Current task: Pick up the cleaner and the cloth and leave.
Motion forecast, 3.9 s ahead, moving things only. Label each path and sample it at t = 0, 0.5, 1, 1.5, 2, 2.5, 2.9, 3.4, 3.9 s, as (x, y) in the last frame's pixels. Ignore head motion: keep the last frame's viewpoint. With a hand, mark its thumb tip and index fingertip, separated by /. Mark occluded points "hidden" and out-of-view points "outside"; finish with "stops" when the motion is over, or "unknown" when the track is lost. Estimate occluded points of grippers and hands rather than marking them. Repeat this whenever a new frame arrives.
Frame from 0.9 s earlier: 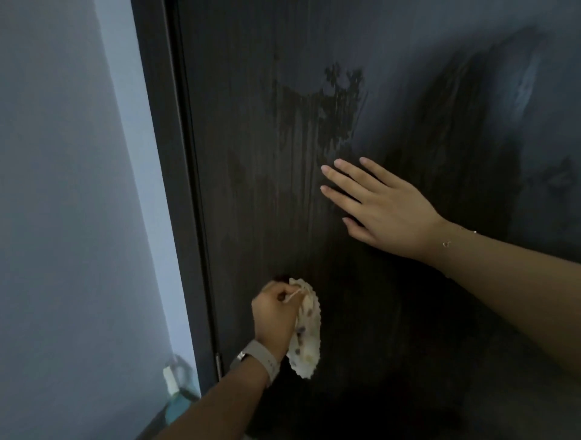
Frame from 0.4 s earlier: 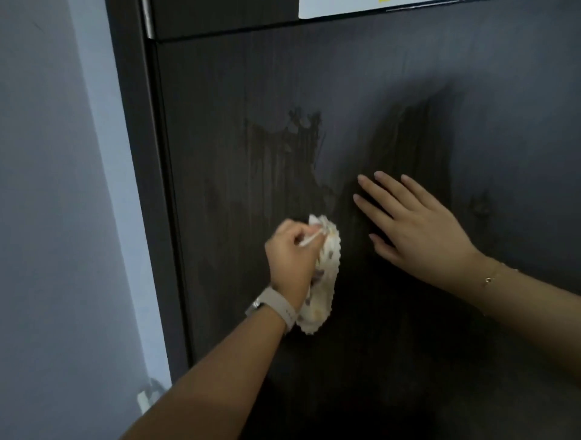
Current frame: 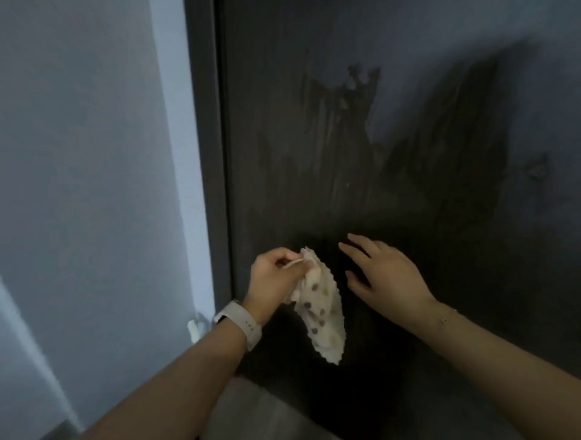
white polka-dot cloth: (320, 304) (157, 356) (148, 368) (115, 313) outside hidden hidden hidden hidden
teal spray bottle with white nozzle: (196, 332) (196, 332) (185, 349) (158, 291) outside hidden hidden hidden hidden
left hand: (311, 263)/(307, 264) (149, 330)/(153, 337) (139, 358)/(145, 361) (105, 308)/(104, 310) outside unknown
right hand: (343, 269)/(336, 236) (228, 335)/(229, 321) (188, 337)/(195, 340) (174, 295)/(180, 306) outside unknown

